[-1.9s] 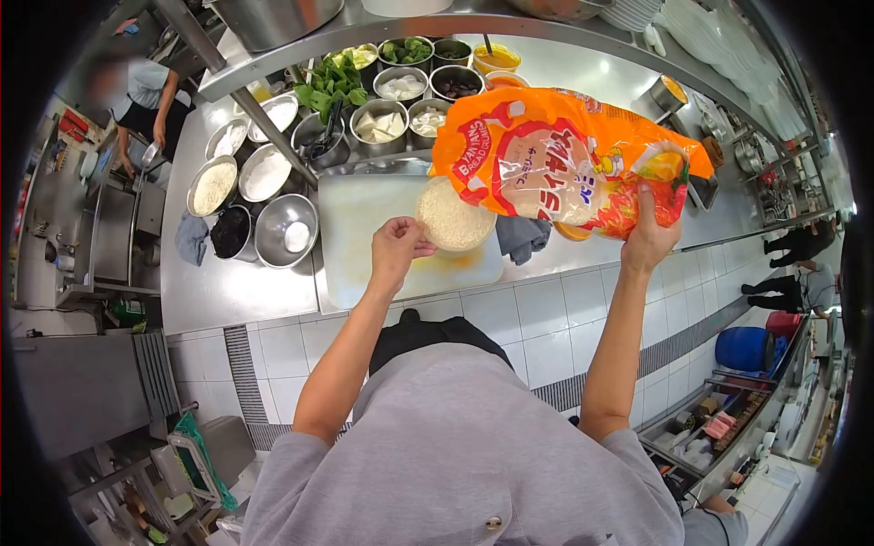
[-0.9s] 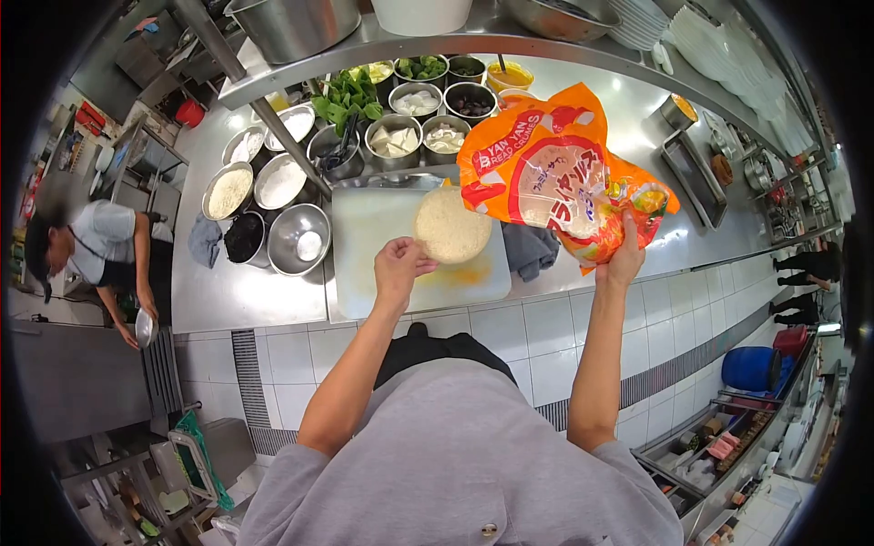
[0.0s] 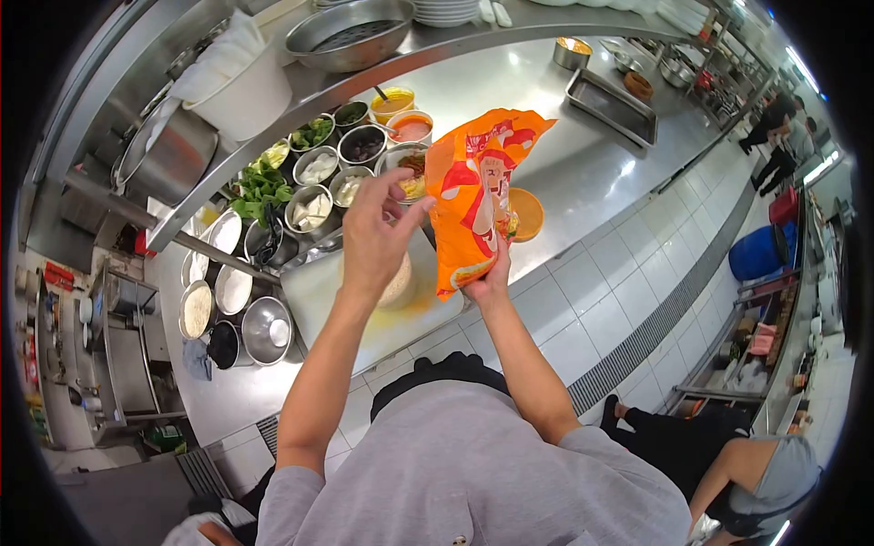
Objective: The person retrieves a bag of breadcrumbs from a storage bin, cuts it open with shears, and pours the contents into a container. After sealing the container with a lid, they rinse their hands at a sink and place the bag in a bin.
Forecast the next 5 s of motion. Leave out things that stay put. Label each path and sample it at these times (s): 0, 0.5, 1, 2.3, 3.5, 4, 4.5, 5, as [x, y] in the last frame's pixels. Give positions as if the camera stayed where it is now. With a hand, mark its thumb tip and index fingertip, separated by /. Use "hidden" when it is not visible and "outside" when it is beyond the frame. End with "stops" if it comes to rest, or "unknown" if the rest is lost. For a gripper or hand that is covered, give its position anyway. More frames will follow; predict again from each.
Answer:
orange breadcrumb bag: [478, 194] [500, 208] [495, 220] [494, 212] [516, 256] [514, 262] [503, 266] [501, 272]
left hand: [432, 209]/[415, 176] [462, 200]/[467, 188] [464, 219]/[471, 206] [482, 271]/[468, 271] [506, 301]/[518, 290] [551, 265]/[522, 254] [527, 268]/[518, 278] [529, 264]/[508, 269]
right hand: [497, 230]/[476, 215] [516, 249]/[487, 234] [528, 196]/[531, 181] [490, 140]/[479, 156] [520, 245]/[493, 248] [529, 255]/[527, 256] [519, 242]/[505, 244] [521, 251]/[503, 244]

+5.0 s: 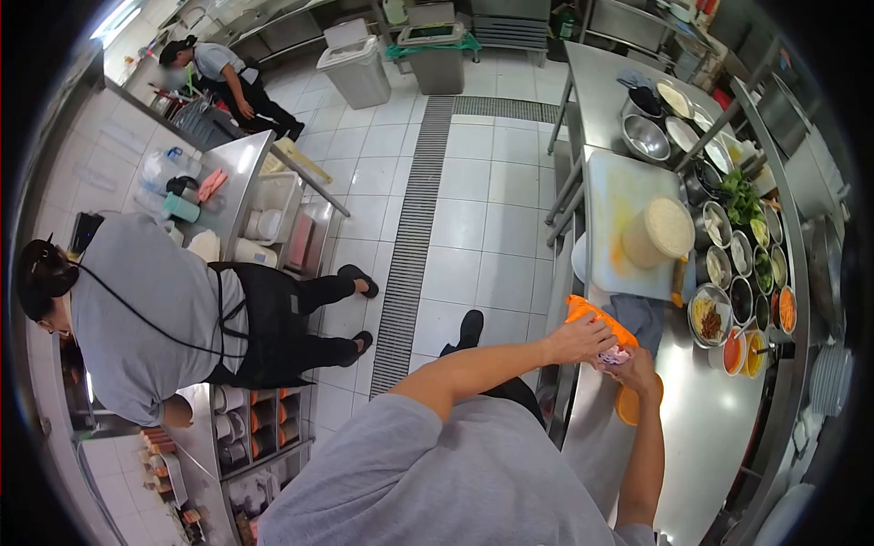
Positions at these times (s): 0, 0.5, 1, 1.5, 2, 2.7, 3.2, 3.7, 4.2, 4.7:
orange breadcrumb bag: [604, 336] [608, 337] [612, 337] [616, 336] [615, 336] [617, 346] [622, 347] [629, 329] [650, 278] [652, 273]
round orange lid: [631, 403] [631, 403] [631, 403] [631, 403] [631, 403] [647, 384] [684, 252] [662, 217] stops
left hand: [596, 363]/[608, 337] [606, 356]/[600, 342] [597, 354]/[603, 334] [613, 341]/[603, 335] [615, 341]/[618, 308] [611, 350]/[606, 308] [613, 355]/[604, 316] [621, 333]/[610, 296] [649, 279]/[631, 217] [652, 277]/[632, 216]
right hand: [603, 369]/[618, 359] [592, 363]/[616, 348] [595, 364]/[617, 353] [619, 338]/[619, 346] [630, 331]/[621, 343] [624, 402]/[669, 368] [666, 279]/[707, 233] [647, 243]/[671, 197] [646, 223]/[675, 195] [649, 215]/[674, 187]

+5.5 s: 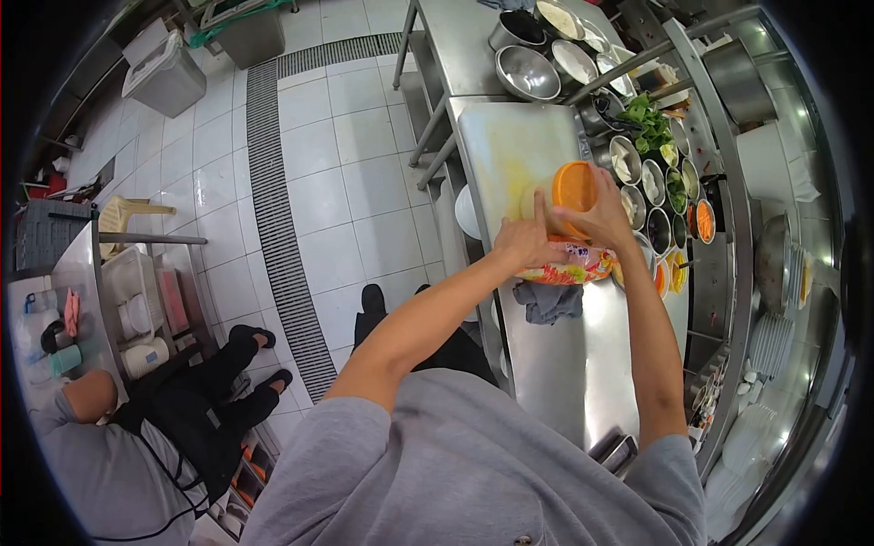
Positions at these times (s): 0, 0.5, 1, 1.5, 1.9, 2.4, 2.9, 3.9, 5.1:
orange breadcrumb bag: [563, 263] [393, 276] [291, 240] [283, 195] [296, 148] [280, 93] [267, 57] [339, 13] outside
round plastic tub of breadcrumbs: [553, 207] [553, 215] [414, 250] [374, 202] [394, 189] [385, 87] hidden hidden hidden
round orange lid: [576, 199] [581, 206] [421, 236] [380, 176] [406, 164] [390, 68] [438, 90] hidden hidden
left hand: [575, 267]/[529, 193] [383, 283]/[339, 248] [278, 242]/[256, 225] [270, 190]/[252, 187] [284, 141]/[269, 143] [269, 87]/[266, 86] [262, 49]/[258, 53] [338, 4]/[335, 4] outside
right hand: [566, 204]/[595, 162] [600, 236]/[596, 219] [432, 267]/[444, 244] [380, 202]/[387, 201] [401, 186]/[405, 189] [377, 83]/[384, 85] [442, 83]/[444, 87] [466, 99]/[469, 109] outside

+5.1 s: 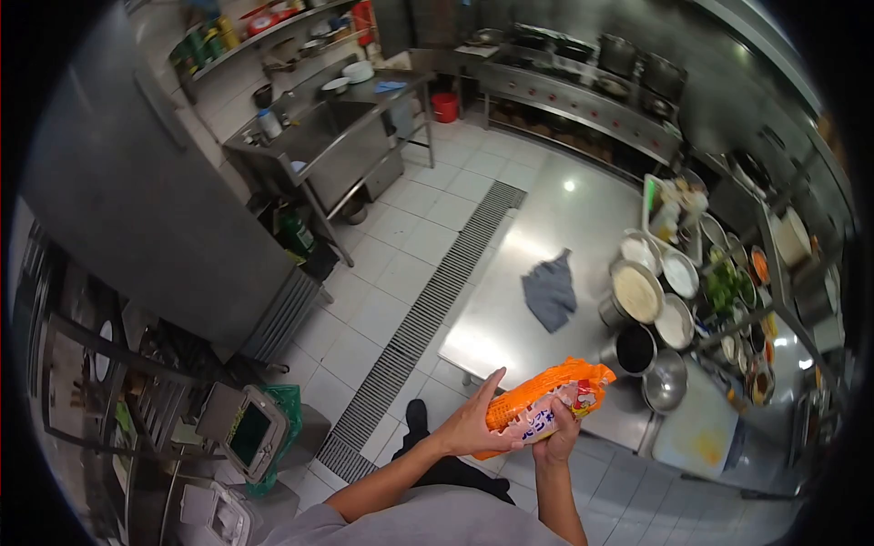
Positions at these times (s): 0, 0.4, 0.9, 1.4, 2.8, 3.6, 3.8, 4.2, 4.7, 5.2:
orange breadcrumb bag: [544, 407] [399, 300] [335, 217] [315, 164] [297, 135] stops
left hand: [520, 439]/[508, 383] [384, 324]/[387, 302] [328, 228]/[328, 223] [310, 165]/[308, 171] [300, 130]/[297, 139] stops
right hand: [557, 403]/[569, 380] [422, 302]/[436, 287] [431, 219]/[430, 231] [349, 133]/[349, 128] [295, 131]/[298, 132] [285, 93]/[284, 94] [284, 92]/[283, 92] [280, 101]/[280, 102] [285, 110]/[283, 111] [288, 121]/[289, 122]

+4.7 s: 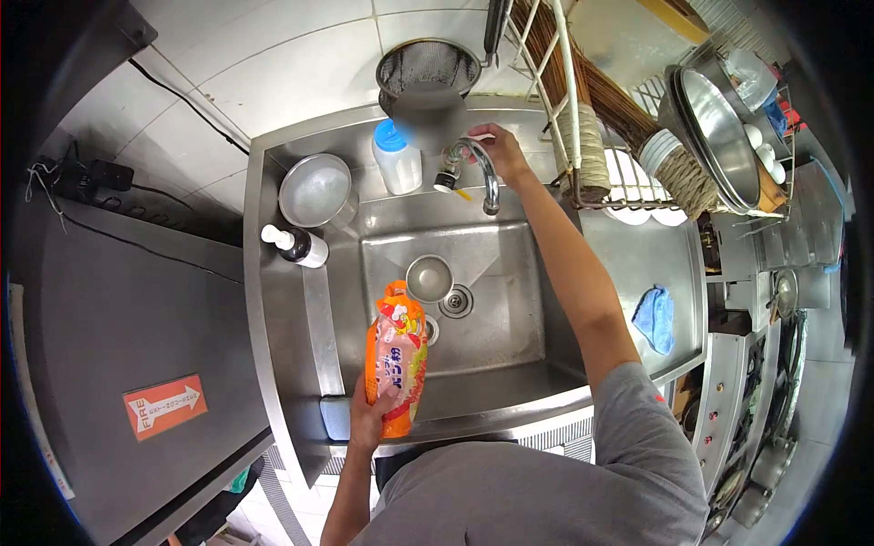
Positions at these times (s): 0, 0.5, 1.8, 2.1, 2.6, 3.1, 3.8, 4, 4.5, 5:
orange breadcrumb bag: [396, 359] [396, 360] [400, 350] [403, 352] [431, 360] [542, 418] [625, 515] [622, 524] [636, 526] [661, 525]
left hand: [396, 388]/[384, 370] [396, 388]/[383, 368] [400, 381]/[386, 358] [402, 381]/[390, 356] [417, 383]/[413, 360] [509, 433]/[517, 399] [613, 508]/[626, 491] [616, 512]/[623, 498] [654, 516]/[638, 514] [676, 514]/[661, 520]
right hand: [470, 141]/[467, 133] [460, 161]/[464, 158] [502, 167]/[499, 156] [512, 229]/[509, 222] [521, 345]/[528, 326] [518, 443]/[514, 421] [618, 537]/[673, 513] outside/[656, 523] outside/[650, 518] outside

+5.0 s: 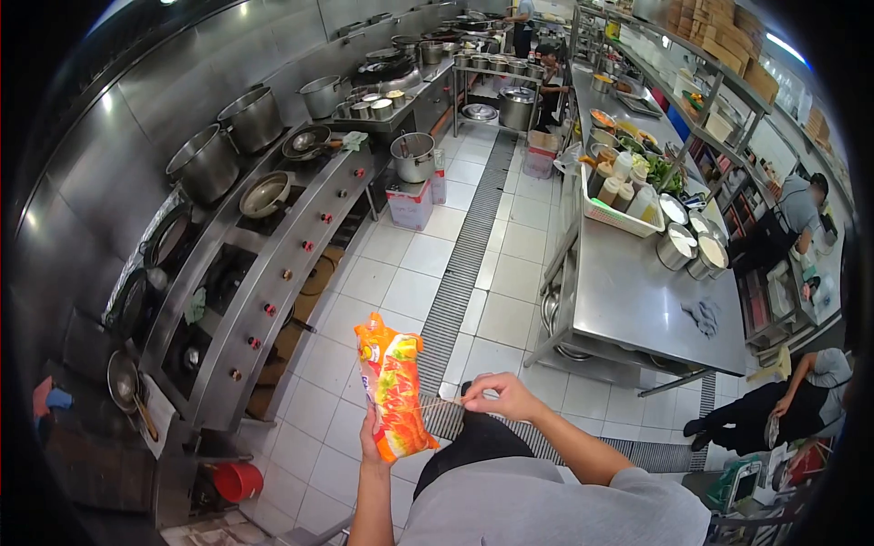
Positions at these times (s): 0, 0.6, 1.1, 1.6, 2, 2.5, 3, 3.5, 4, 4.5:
orange breadcrumb bag: [393, 389] [407, 220] [415, 178] [453, 137] [478, 123] [488, 110] [505, 115] [514, 114] [512, 114] [519, 113]
left hand: [364, 406]/[390, 390] [386, 231]/[412, 222] [399, 173]/[416, 179] [450, 129]/[453, 132] [481, 123]/[488, 126] [494, 112]/[503, 119] [510, 113]/[520, 119] [525, 112]/[527, 115] [517, 113]/[519, 111] [519, 112]/[520, 111]
right hand: [468, 409]/[462, 403] [475, 178]/[442, 173] [434, 149]/[435, 148] [472, 130]/[475, 134] [497, 118]/[489, 128] [506, 102]/[500, 114] [510, 113]/[513, 123] [522, 119]/[525, 123] stops

